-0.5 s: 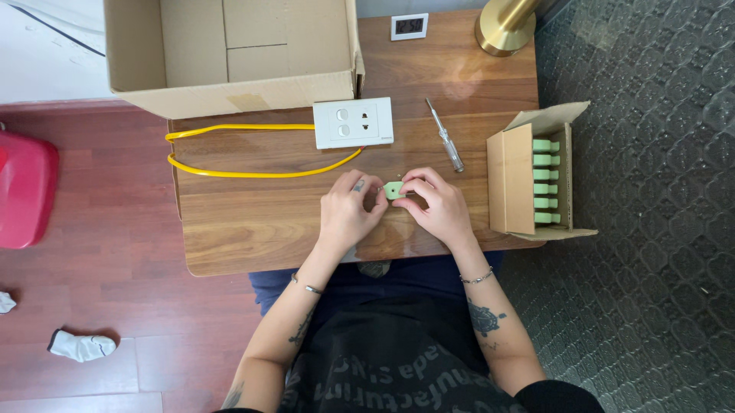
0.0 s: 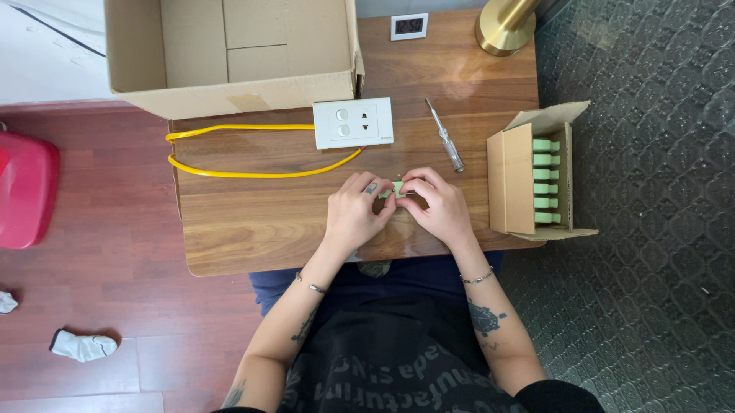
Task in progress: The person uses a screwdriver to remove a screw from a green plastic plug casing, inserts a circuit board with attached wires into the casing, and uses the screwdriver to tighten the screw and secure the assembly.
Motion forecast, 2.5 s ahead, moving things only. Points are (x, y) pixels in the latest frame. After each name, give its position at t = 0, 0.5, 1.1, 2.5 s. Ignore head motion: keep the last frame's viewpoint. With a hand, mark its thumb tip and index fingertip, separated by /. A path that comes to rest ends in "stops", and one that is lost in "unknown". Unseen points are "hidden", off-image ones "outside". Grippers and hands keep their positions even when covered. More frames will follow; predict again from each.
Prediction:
green plastic plug casing: (395, 190) (394, 190) (394, 192) (381, 172)
left hand: (390, 196)/(389, 192) (391, 200)/(392, 195) (379, 201)/(389, 195) (381, 185)/(381, 174)
right hand: (398, 198)/(403, 194) (396, 198)/(402, 194) (395, 201)/(402, 185) (392, 174)/(385, 171)

